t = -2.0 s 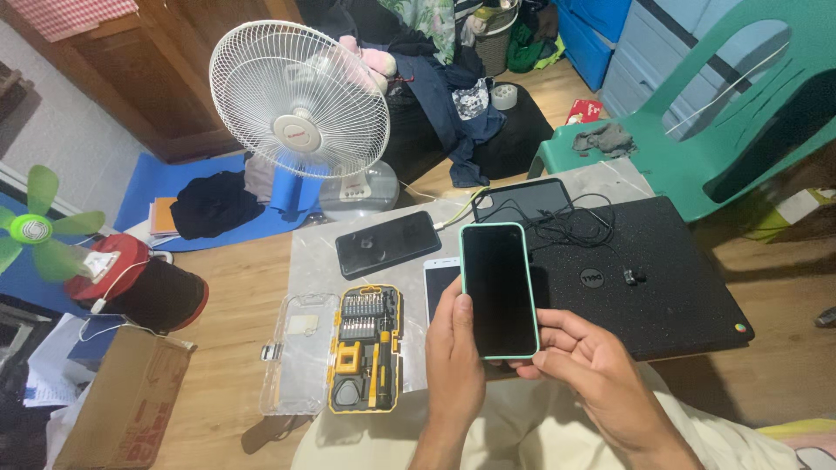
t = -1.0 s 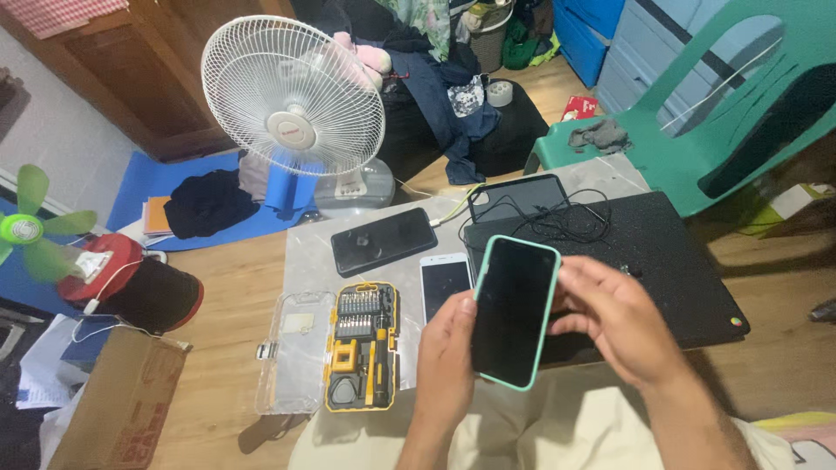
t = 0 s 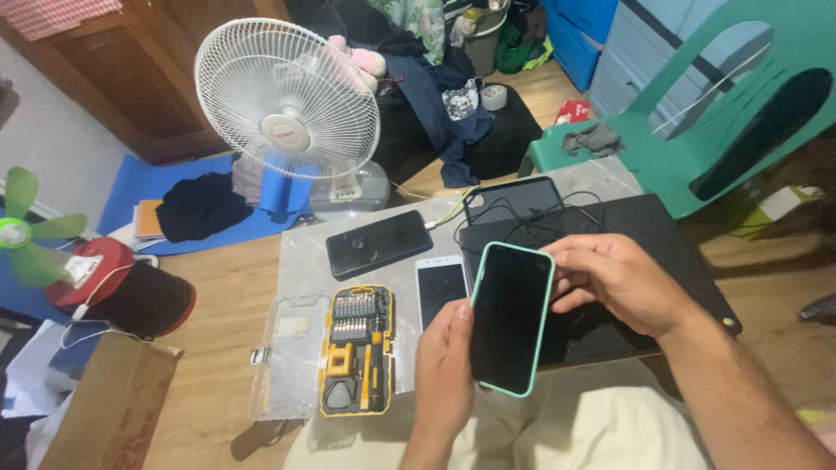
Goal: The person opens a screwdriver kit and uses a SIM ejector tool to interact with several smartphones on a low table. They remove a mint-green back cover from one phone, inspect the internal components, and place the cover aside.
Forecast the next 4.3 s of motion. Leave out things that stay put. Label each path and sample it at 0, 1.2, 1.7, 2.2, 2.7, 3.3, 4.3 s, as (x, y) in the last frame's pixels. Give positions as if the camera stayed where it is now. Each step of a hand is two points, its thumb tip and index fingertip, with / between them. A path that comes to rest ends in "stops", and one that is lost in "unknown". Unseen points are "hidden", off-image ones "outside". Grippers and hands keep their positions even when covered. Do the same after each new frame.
black smartphone with exposed back: (509, 319) (506, 313) (512, 318) (524, 321) (526, 333) (516, 341) (510, 344)
mint-green phone case: (509, 320) (506, 314) (511, 319) (523, 324) (525, 334) (515, 343) (510, 347)
left hand: (462, 309)/(490, 313) (459, 305)/(491, 301) (472, 313)/(495, 313) (482, 316)/(505, 318) (486, 313)/(495, 345) (470, 309)/(487, 335) (462, 275)/(476, 301)
right hand: (560, 253)/(535, 263) (549, 254)/(527, 254) (553, 262)/(542, 262) (552, 265)/(555, 272) (544, 273)/(547, 275) (535, 283)/(537, 278) (521, 283)/(521, 277)

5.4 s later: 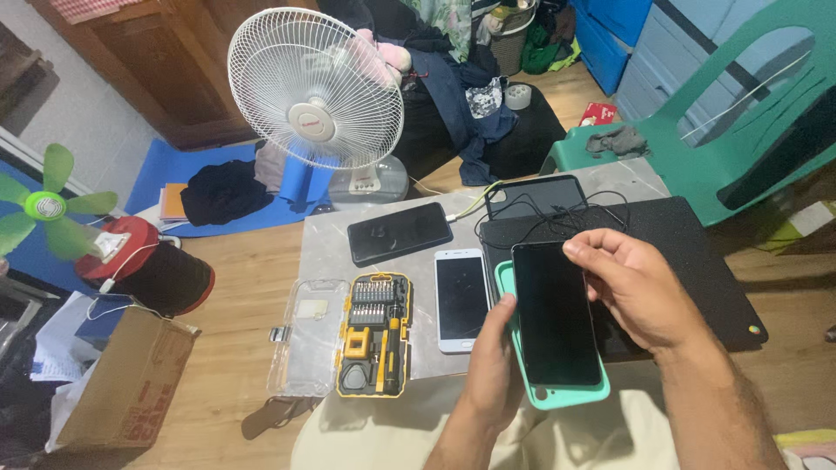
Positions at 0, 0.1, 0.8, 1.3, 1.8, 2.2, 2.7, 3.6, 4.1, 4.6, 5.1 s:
black smartphone with exposed back: (554, 315) (556, 313) (580, 302) (645, 276) (643, 285) (617, 294) (556, 294) (473, 284) (472, 286) stops
mint-green phone case: (547, 337) (548, 336) (538, 325) (513, 281) (587, 304) (589, 291) stops
metal SIM ejector pin: hidden hidden hidden hidden hidden hidden hidden (526, 302) (525, 300) (525, 304) (536, 285)
left hand: (507, 301)/(548, 295) (509, 301)/(549, 298) (511, 301)/(533, 298) (498, 264)/(488, 249) (572, 283)/(538, 238) (544, 297)/(529, 258) (582, 330)/(511, 265) (443, 284)/(493, 272) (442, 286)/(493, 271) (437, 288)/(494, 276) (435, 292)/(495, 280)
right hand: (576, 246)/(569, 248) (579, 245)/(573, 245) (610, 271)/(593, 264) (685, 246)/(674, 240) (682, 256)/(669, 246) (659, 266)/(640, 253) (574, 271)/(567, 259) (557, 316)/(557, 298) (534, 302)/(540, 294) (531, 305)/(543, 303) (546, 297)/(547, 295)

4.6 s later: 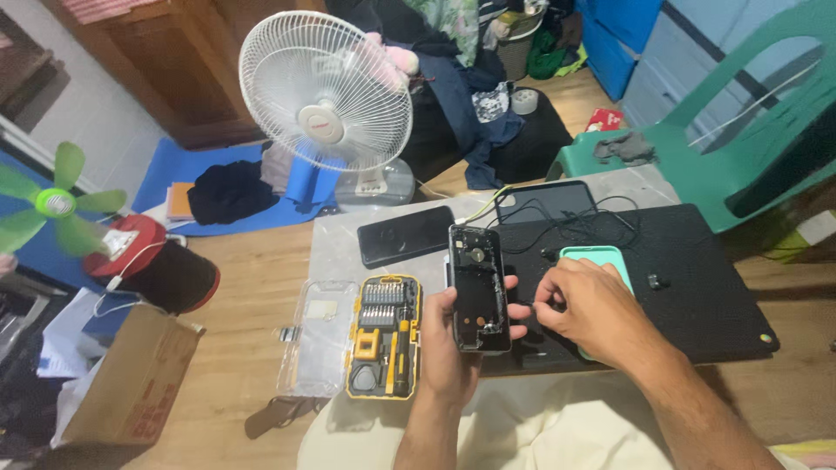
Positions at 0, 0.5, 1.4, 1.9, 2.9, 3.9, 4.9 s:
black smartphone with exposed back: (478, 290) (479, 292) (488, 310) (491, 308) (504, 313) (511, 309) (499, 312)
metal SIM ejector pin: (536, 307) (547, 287) (540, 284) (539, 275) (540, 277) (551, 276) (551, 279)
left hand: (448, 289)/(505, 278) (446, 294)/(506, 282) (454, 306)/(518, 304) (458, 307)/(513, 296) (530, 327)/(502, 277) (476, 292)/(510, 272) (496, 305)/(486, 261)
right hand: (542, 307)/(553, 305) (558, 299)/(558, 297) (556, 289)/(552, 277) (557, 275)/(549, 265) (559, 283)/(555, 267) (567, 281)/(566, 268) (568, 285)/(568, 273)

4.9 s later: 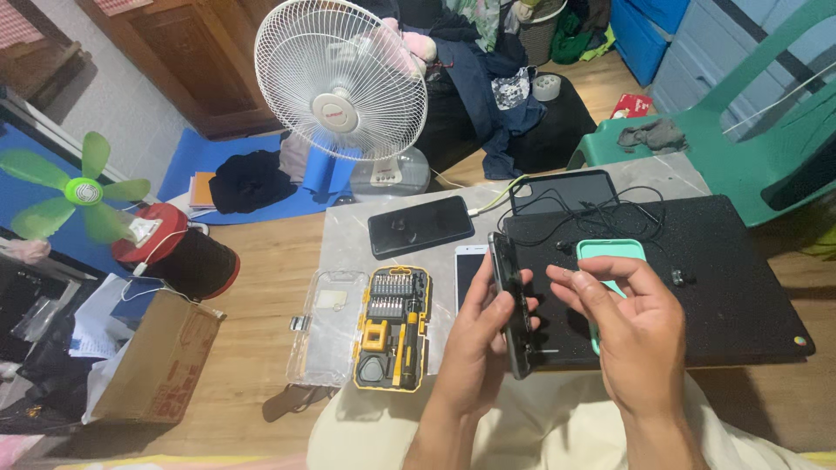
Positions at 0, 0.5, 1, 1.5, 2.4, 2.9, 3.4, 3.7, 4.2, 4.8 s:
metal SIM ejector pin: (564, 272) (551, 275) (556, 274) (554, 276) (553, 279) (552, 282) (554, 280) (556, 282) (556, 290) (622, 290)
left hand: (505, 297)/(497, 252) (551, 323)/(483, 262) (553, 322)/(478, 258) (549, 322)/(470, 259) (547, 324)/(474, 262) (548, 326)/(472, 265) (549, 327)/(474, 262) (548, 327)/(478, 261) (550, 325)/(484, 259) (497, 297)/(488, 278)
right hand: (582, 278)/(583, 266) (578, 281)/(587, 262) (572, 283)/(585, 261) (566, 283)/(574, 273) (568, 287)/(570, 274) (567, 289)/(571, 281) (571, 289)/(571, 283) (574, 287)/(567, 278) (574, 298)/(572, 286) (591, 285)/(601, 271)

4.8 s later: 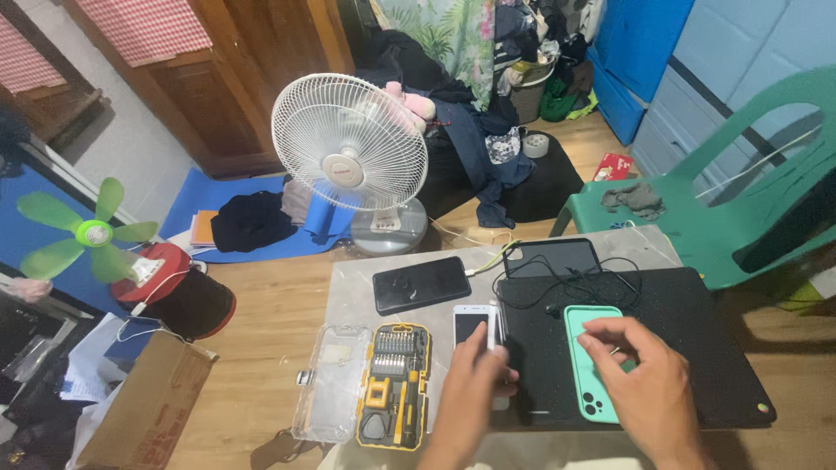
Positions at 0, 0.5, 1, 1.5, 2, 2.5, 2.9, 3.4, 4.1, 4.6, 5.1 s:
black smartphone with exposed back: (495, 355) (474, 371) (453, 373) (422, 368) (436, 374) (482, 364) (545, 327) (570, 321) (587, 311) (592, 308) (597, 310)
metal SIM ejector pin: (614, 350) (586, 359) (560, 368) (558, 365) (557, 362) (557, 362) hidden hidden hidden hidden hidden
white smartphone: (474, 351) (474, 351) (474, 351) (474, 351) (474, 351) (483, 354) (490, 356) (488, 354) (478, 352) (525, 368) (531, 365)
left hand: (495, 352)/(486, 330) (446, 352)/(489, 353) (421, 356)/(453, 355) (388, 356)/(411, 344) (400, 364)/(411, 345) (435, 347)/(461, 340) (504, 394)/(449, 324) (506, 399)/(452, 320) (499, 370)/(431, 310) (559, 397)/(485, 326) (566, 402)/(494, 337)
right hand: (585, 344)/(594, 330) (563, 356)/(565, 349) (553, 356)/(549, 344) (519, 381)/(517, 361) (499, 415)/(494, 392) (519, 385)/(495, 380) (582, 351)/(559, 345) (609, 348)/(584, 339) (627, 342)/(603, 333) (634, 337)/(608, 327) (638, 338)/(612, 327)

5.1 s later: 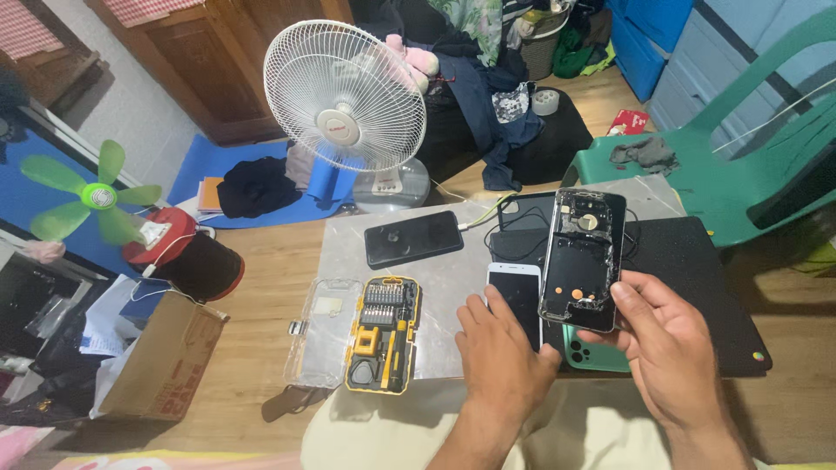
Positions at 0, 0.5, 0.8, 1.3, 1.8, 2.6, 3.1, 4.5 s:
black smartphone with exposed back: (584, 261) (586, 260) (553, 269) (466, 311) (457, 332) (462, 327) (463, 323) (461, 320)
left hand: (551, 352)/(483, 291) (559, 342)/(487, 287) (546, 358)/(488, 290) (418, 341)/(416, 307) (466, 386)/(425, 323) (474, 388)/(435, 322) (468, 386)/(438, 323) (465, 378)/(436, 312)
right hand: (624, 287)/(599, 278) (627, 288)/(601, 276) (593, 294)/(569, 286) (494, 327)/(482, 321) (479, 348)/(483, 317) (475, 351)/(494, 339) (472, 346)/(495, 344) (469, 340)/(478, 302)

